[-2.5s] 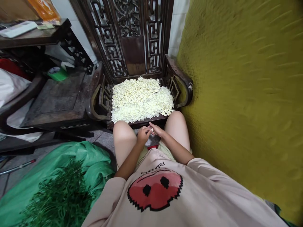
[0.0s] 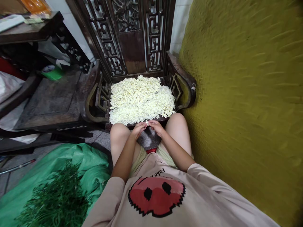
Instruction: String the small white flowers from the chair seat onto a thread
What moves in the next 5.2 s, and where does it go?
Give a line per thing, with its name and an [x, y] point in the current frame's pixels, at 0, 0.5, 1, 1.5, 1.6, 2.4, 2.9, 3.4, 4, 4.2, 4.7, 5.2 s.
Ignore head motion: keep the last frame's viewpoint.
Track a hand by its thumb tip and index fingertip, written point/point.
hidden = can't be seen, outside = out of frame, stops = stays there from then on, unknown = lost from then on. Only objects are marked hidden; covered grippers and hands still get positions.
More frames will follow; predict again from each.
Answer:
right hand: [148, 123]/[148, 123] [146, 124]/[146, 124] [152, 119]/[151, 121] [148, 120]/[148, 124] [148, 120]/[148, 124] [147, 123]/[147, 123] [147, 122]/[147, 123] [147, 123]/[147, 123] [146, 124]/[146, 124] [148, 123]/[148, 123] [148, 119]/[149, 120] [147, 105]/[147, 106]

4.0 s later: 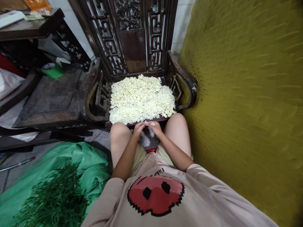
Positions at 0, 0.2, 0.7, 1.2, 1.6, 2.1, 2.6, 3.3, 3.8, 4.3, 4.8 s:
small bunch of white flowers: [147, 123] [147, 123] [143, 121] [144, 123] [144, 122] [142, 119] [143, 121] [146, 123] stops
left hand: [147, 123]/[146, 124] [146, 123]/[145, 124] [141, 122]/[141, 124] [143, 123]/[142, 125] [143, 122]/[143, 125] [139, 119]/[139, 121] [142, 120]/[140, 121] [144, 123]/[143, 124] stops
right hand: [146, 123]/[146, 123] [148, 123]/[148, 123] [148, 119]/[149, 120] [147, 105]/[147, 105] [146, 106]/[149, 107] [143, 118]/[145, 119] [146, 121]/[146, 122] [148, 125]/[147, 125] [146, 126]/[146, 127] [143, 126]/[145, 127] [143, 127]/[146, 129]

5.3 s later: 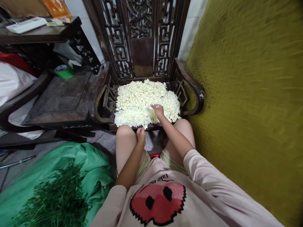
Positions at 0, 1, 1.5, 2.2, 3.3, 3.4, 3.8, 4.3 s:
small bunch of white flowers: [145, 126] [153, 127] stops
left hand: [143, 128]/[144, 129] [152, 127]/[151, 128] stops
right hand: [151, 106]/[153, 109] [153, 128]/[152, 127] stops

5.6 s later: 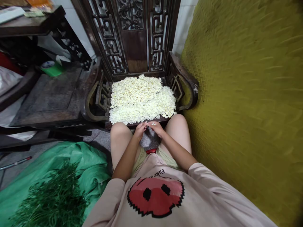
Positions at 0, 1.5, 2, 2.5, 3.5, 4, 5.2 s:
left hand: [148, 121]/[146, 125] [148, 122]/[146, 126] [140, 119]/[140, 123] [145, 122]/[144, 122] [148, 123]/[147, 124] stops
right hand: [147, 124]/[148, 125] [149, 123]/[152, 128] [154, 120]/[156, 124] [149, 122]/[149, 123] [148, 123]/[148, 124] stops

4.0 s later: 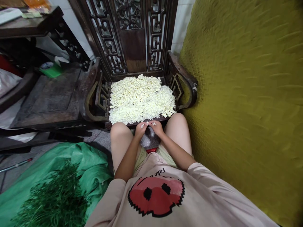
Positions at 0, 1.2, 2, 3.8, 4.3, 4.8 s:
small bunch of white flowers: [148, 124] [147, 124] [147, 124] [141, 123] [148, 123] [148, 123]
left hand: [148, 124]/[147, 125] [147, 123]/[146, 126] [147, 121]/[146, 125] [141, 120]/[140, 125] [148, 124]/[147, 125] [149, 124]/[147, 125]
right hand: [148, 123]/[148, 124] [147, 124]/[147, 124] [148, 123]/[147, 124] [150, 109]/[151, 111] [148, 124]/[150, 125] [148, 123]/[149, 124]

